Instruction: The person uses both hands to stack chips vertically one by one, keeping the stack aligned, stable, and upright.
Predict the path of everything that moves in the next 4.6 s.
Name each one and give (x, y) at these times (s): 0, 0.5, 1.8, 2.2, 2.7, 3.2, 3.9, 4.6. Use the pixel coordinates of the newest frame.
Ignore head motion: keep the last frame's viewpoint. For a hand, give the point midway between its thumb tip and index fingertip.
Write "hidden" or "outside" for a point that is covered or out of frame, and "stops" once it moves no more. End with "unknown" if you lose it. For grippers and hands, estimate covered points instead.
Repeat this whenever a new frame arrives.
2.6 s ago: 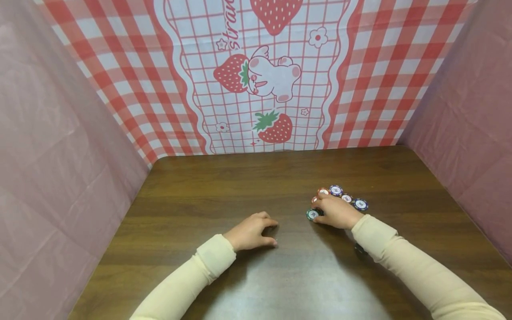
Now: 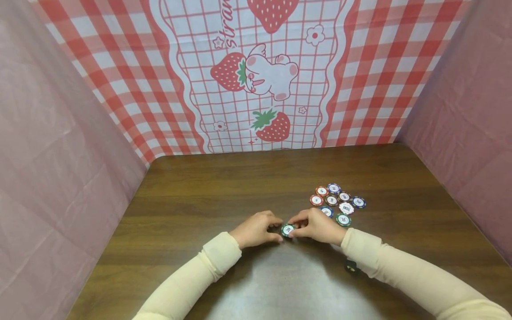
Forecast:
right hand: (292, 230) (287, 232) (286, 235) (291, 225) (316, 209) (350, 204) (358, 205) (349, 212)

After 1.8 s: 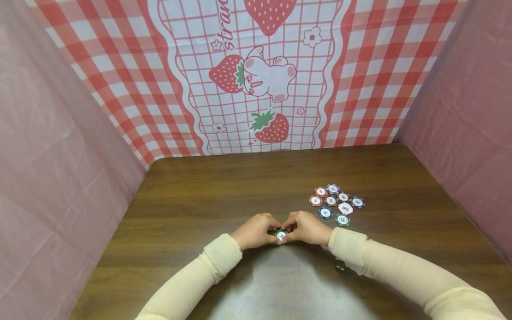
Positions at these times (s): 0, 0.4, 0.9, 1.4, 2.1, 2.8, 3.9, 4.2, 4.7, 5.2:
green poker chip: (342, 220) (342, 220) (342, 220) (342, 220) (342, 220) (342, 220) (341, 219) (341, 219) (341, 220) (341, 209)
right hand: (286, 235) (290, 225) (314, 209) (349, 204) (357, 205) (348, 212) (345, 219) (344, 220) (344, 220) (346, 209)

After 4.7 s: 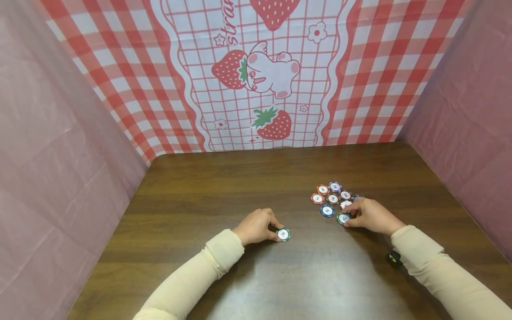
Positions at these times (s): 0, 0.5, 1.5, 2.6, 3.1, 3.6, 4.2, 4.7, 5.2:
green poker chip: (343, 219) (344, 207) (324, 202) (291, 222) (288, 229) (287, 232) stops
right hand: (346, 218) (348, 207) (328, 201) (295, 222) (291, 229) (290, 233) stops

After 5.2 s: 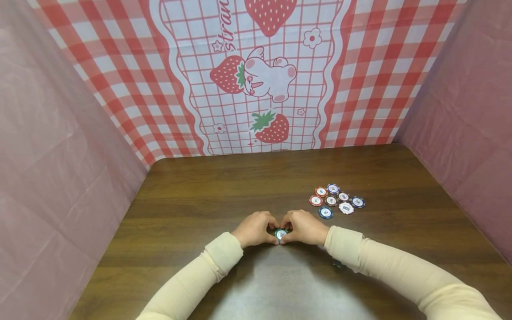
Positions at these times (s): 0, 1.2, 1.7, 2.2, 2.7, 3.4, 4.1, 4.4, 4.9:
blue poker chip: (326, 212) (326, 212) (326, 212) (326, 212) (326, 212) (325, 213) (324, 213) (323, 209) (315, 204)
right hand: (285, 236) (335, 204) (342, 204) (334, 207) (329, 210) (329, 213) (329, 214) (328, 210) (319, 205)

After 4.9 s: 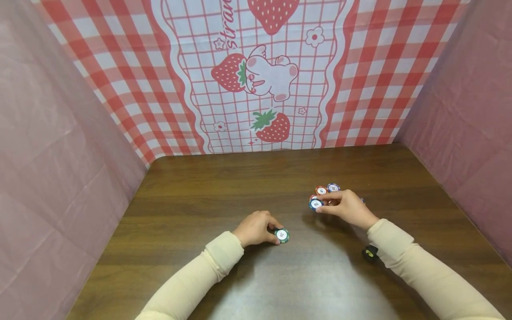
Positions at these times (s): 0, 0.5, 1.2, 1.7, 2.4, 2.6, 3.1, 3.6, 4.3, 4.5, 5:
blue poker chip: (316, 204) (303, 212) (290, 226) (286, 231) (282, 233) stops
right hand: (320, 205) (307, 212) (293, 226) (289, 231) (287, 234) (287, 235) (286, 236) (293, 226) (319, 212) (329, 209) (352, 202)

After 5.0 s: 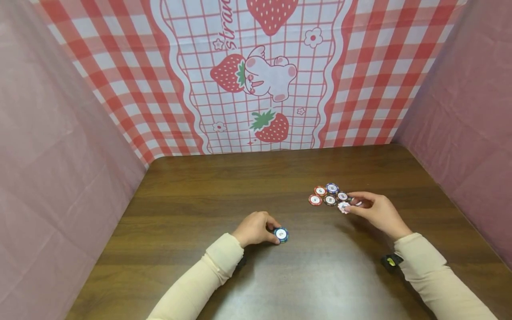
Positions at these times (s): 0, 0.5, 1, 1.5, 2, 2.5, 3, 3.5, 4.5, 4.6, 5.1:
dark navy poker chip: (356, 201) (356, 201) (356, 201) (356, 201) (356, 202) (357, 202) (359, 199) (355, 196) (318, 204) (314, 206) (296, 216)
right hand: (351, 201) (362, 201) (360, 200) (358, 200) (358, 203) (359, 203) (361, 200) (360, 197) (322, 205) (318, 206) (301, 217)

